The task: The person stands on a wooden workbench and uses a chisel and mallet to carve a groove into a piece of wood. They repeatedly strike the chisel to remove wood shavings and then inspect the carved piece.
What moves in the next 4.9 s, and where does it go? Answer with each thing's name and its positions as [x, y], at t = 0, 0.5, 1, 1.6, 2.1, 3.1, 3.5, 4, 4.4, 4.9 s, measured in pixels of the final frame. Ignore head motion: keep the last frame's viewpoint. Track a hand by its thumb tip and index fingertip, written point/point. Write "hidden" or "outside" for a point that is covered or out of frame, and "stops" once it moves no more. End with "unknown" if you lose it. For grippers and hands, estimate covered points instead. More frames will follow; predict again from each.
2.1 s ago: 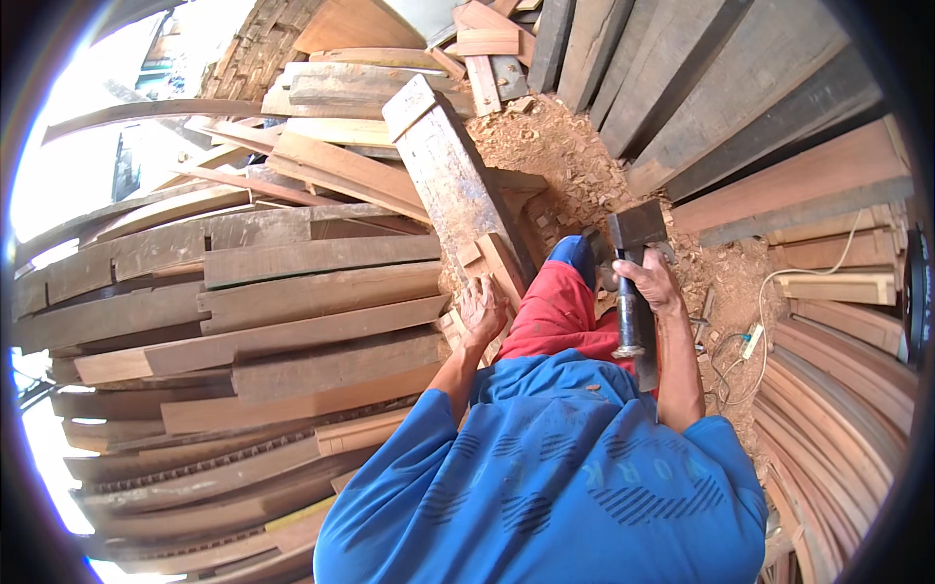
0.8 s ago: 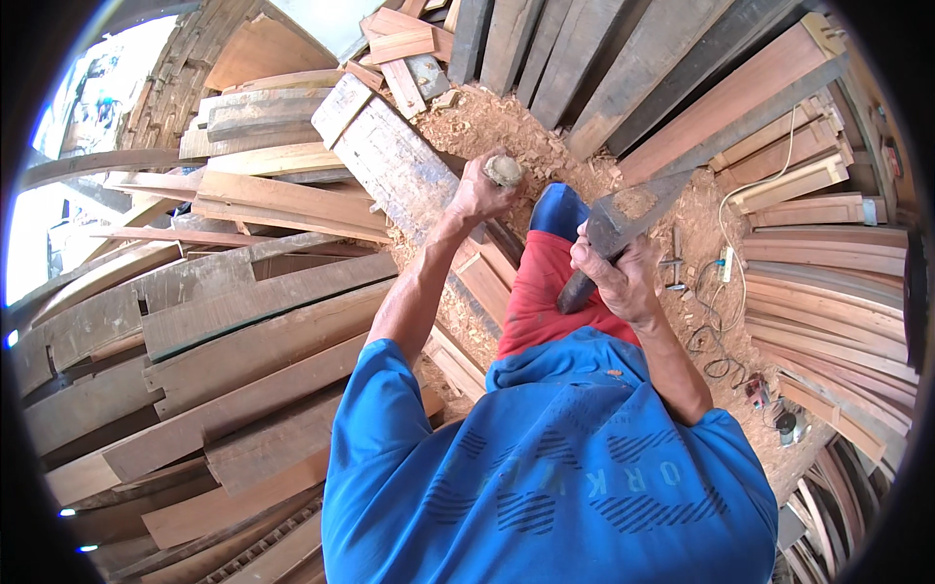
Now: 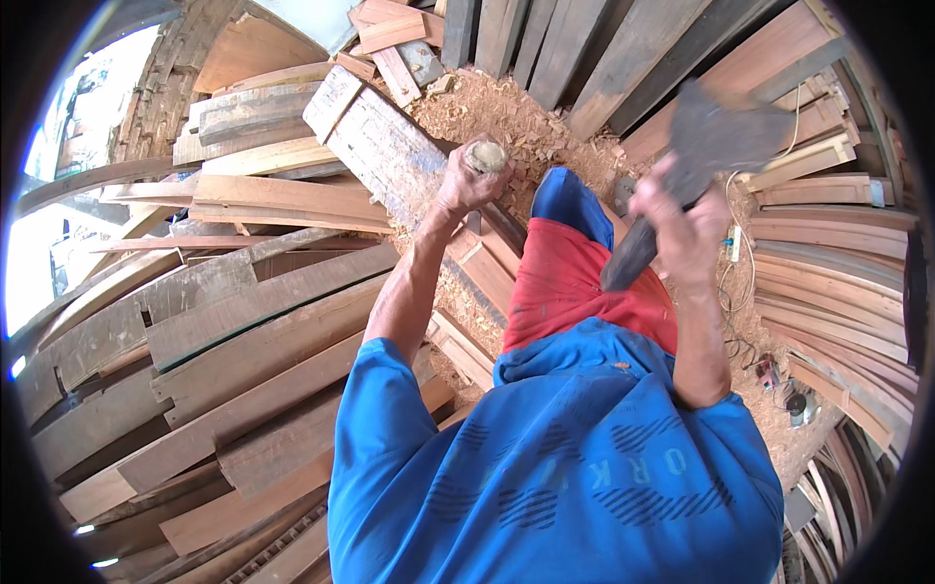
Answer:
dark axe-shaped mallet: [690, 172] [628, 150] [568, 213] [653, 151] [567, 164] [606, 153] [564, 166] [559, 203] [575, 239] [588, 231]
black-handled chisel: [481, 168] [509, 174] [472, 209] [492, 163] [512, 184] [521, 168] [516, 179] [426, 235] [444, 256] [381, 197]
left hand: [519, 168]/[503, 168] [536, 183]/[528, 168] [502, 200]/[491, 192] [526, 160]/[510, 156] [542, 185]/[532, 169] [546, 177]/[534, 159] [537, 187]/[525, 161] [452, 208]/[438, 210] [486, 223]/[474, 215] [400, 181]/[378, 173]
right hand: [641, 181]/[645, 182] [600, 167]/[610, 160] [566, 236]/[575, 219] [622, 172]/[631, 170] [571, 198]/[581, 184] [577, 183]/[586, 171] [577, 201]/[588, 194] [524, 234]/[535, 222] [544, 263]/[544, 245] [558, 255]/[564, 244]

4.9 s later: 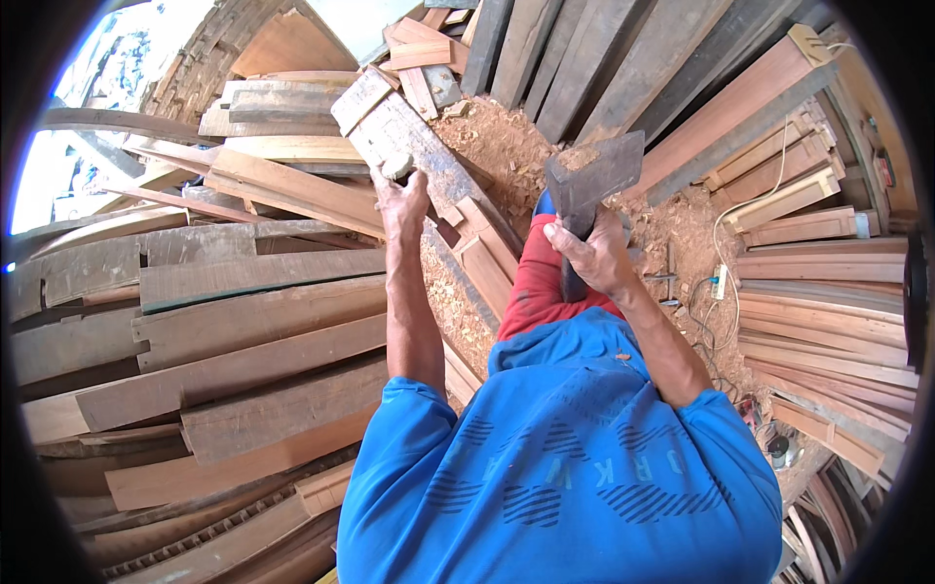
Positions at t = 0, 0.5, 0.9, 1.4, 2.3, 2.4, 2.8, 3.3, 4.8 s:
dark axe-shaped mallet: [581, 201] [585, 195] [593, 184] [604, 213] [429, 161] stops
black-handled chisel: [399, 178] [438, 237] [430, 225] [488, 221] [519, 233] [546, 217] [615, 207] [557, 234] [519, 249]
grooved wooden frame piece: [485, 255] [485, 255] [485, 255] [485, 255] [485, 255] [485, 255] [483, 278] [510, 314] [524, 310]
left hand: [419, 166]/[400, 157] [465, 220]/[468, 208] [446, 222]/[439, 209] [511, 206]/[502, 192] [561, 255]/[559, 239] [592, 269]/[608, 245] [477, 294]/[452, 292] [491, 307]/[472, 311] [482, 309]/[479, 311]
right hand: [554, 229]/[560, 222] [554, 220]/[564, 216] [565, 204]/[571, 200] [581, 211]/[587, 210] [505, 197]/[499, 217] [536, 203]/[528, 214] [583, 172]/[579, 184] [551, 235]/[554, 235] [529, 258]/[534, 251]

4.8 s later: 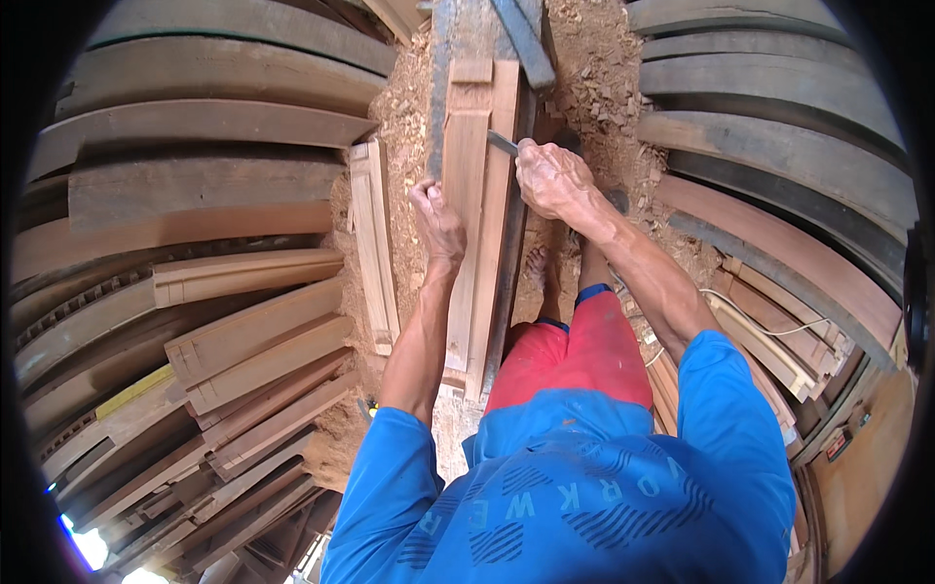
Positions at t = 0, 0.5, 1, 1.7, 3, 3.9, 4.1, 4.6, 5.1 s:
black-handled chisel: [523, 156] [517, 203] [513, 243] [506, 379] [539, 123] [512, 268] [498, 379] [517, 399] [614, 322]
grooved wooden frame piece: [476, 219] [474, 229] [470, 233] [473, 251] [473, 231] [472, 240] [468, 251] [469, 248] [470, 226]
left hand: [432, 186]/[430, 182] [429, 178]/[433, 174] [433, 183]/[428, 177] [429, 173]/[429, 175] [447, 263]/[442, 243] [442, 252]/[444, 237] [439, 253]/[442, 240] [438, 250]/[439, 238] [495, 303]/[439, 269]
right hand: [524, 174]/[537, 171] [527, 225]/[531, 219] [520, 265]/[525, 259] [503, 374]/[504, 368] [542, 137]/[549, 134] [512, 288]/[518, 284] [502, 380]/[504, 374] [499, 391]/[501, 385] [606, 328]/[612, 320]

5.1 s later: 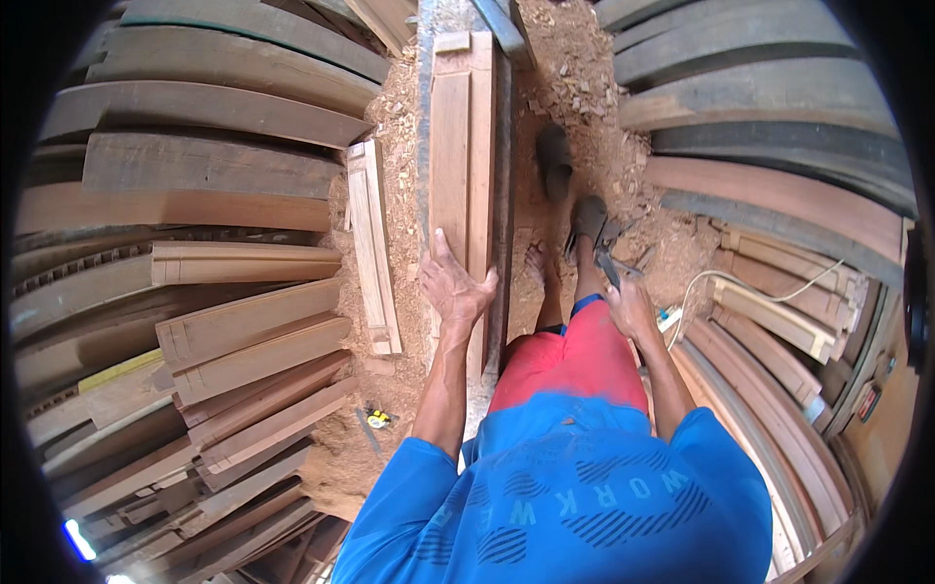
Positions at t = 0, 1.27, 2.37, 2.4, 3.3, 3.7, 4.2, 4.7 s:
black-handled chisel: [617, 285] [568, 143] [518, 153] [516, 141] [506, 341] [576, 341] [533, 369] [481, 396]
grooved wooden frame piece: [460, 190] [447, 182] [466, 183] [466, 184] [468, 227] [464, 234] stops
left hand: [491, 270]/[431, 233] [467, 286]/[417, 230] [443, 257]/[433, 247] [442, 256]/[432, 246] [432, 239]/[423, 227] [494, 350]/[455, 330] [543, 404]/[535, 384] [488, 412]/[471, 412]
right hand: [609, 291]/[614, 285] [564, 136]/[563, 144] [520, 161]/[531, 163] [518, 156]/[528, 158] [509, 348]/[513, 343] [556, 322]/[561, 323] [527, 342]/[521, 310] [492, 366]/[476, 344]

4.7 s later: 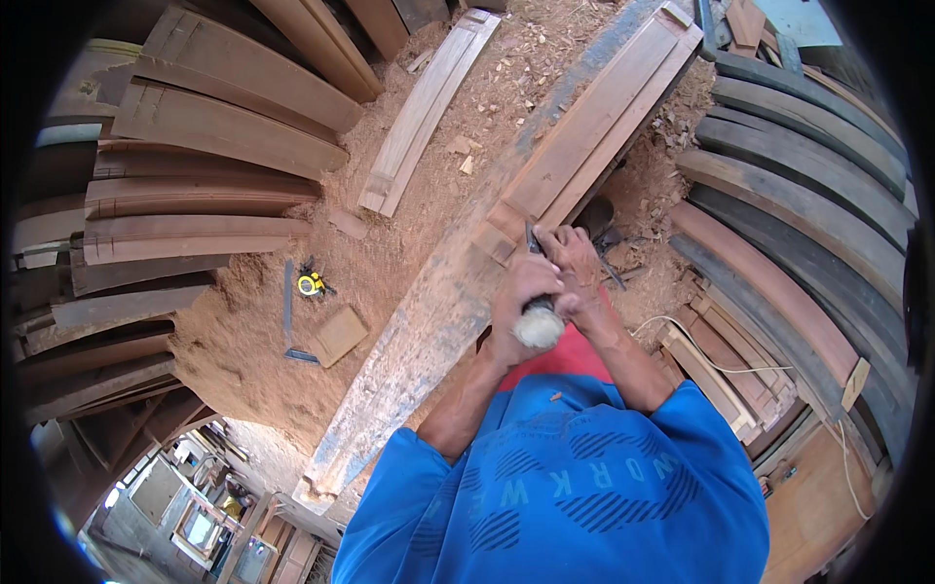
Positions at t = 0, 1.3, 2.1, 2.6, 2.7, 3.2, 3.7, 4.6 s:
black-handled chisel: [536, 285] [607, 253] [616, 255] [617, 261] [621, 262] [630, 266] [622, 124] [605, 124]
grooved wooden frame piece: [592, 131] [592, 127] [599, 154] [606, 142] [603, 142] [608, 138] [595, 136] [596, 127]
left hand: [574, 295]/[557, 287] [512, 266]/[467, 204] [484, 254]/[461, 222] [497, 228]/[478, 207] [491, 218]/[473, 205] [498, 233]/[480, 197] [478, 201]/[458, 166] [438, 196]/[419, 182]
right hand: [539, 265]/[538, 232] [604, 230]/[595, 223] [613, 232]/[608, 224] [616, 237]/[609, 227] [620, 239]/[613, 229] [630, 243]/[623, 233] [608, 122]/[614, 91] [593, 126]/[605, 110]

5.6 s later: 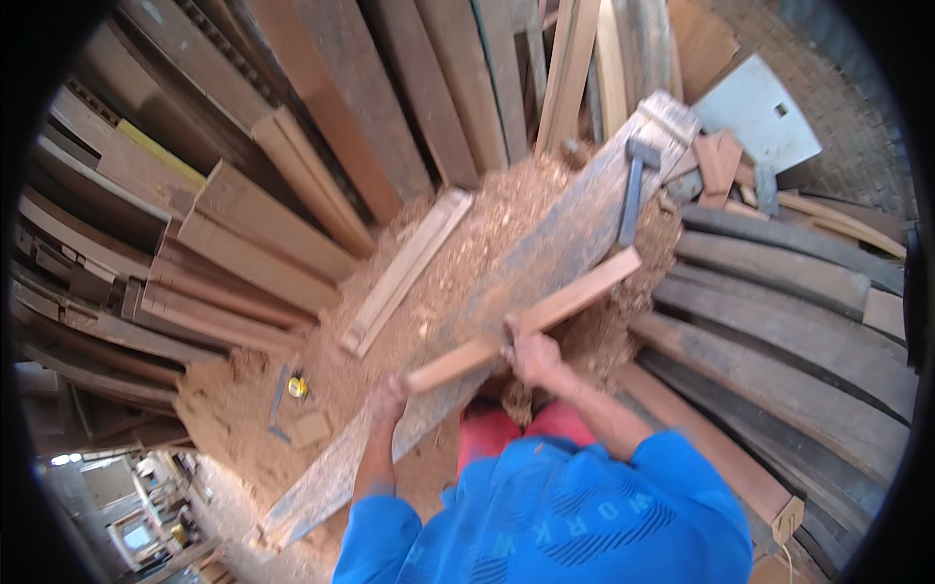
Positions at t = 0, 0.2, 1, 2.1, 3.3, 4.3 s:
black-handled chisel: [519, 343] [519, 342] [582, 333] [493, 326] [407, 345] [316, 333]
grooved wooden frame piece: [519, 324] [519, 324] [482, 324] [398, 300] stops
light brown marked timber piece: [256, 263] [256, 263] [256, 263] [256, 263] [314, 323] [331, 320]
left hand: [394, 378]/[392, 375] [400, 380]/[395, 376] [491, 350]/[475, 321] [294, 289]/[262, 273] [303, 344]/[282, 315] [306, 347]/[277, 325]
right hand: [505, 351]/[512, 319] [508, 350]/[515, 318] [571, 315]/[573, 314] [483, 332]/[492, 319] [390, 314]/[395, 327] [292, 302]/[303, 317]

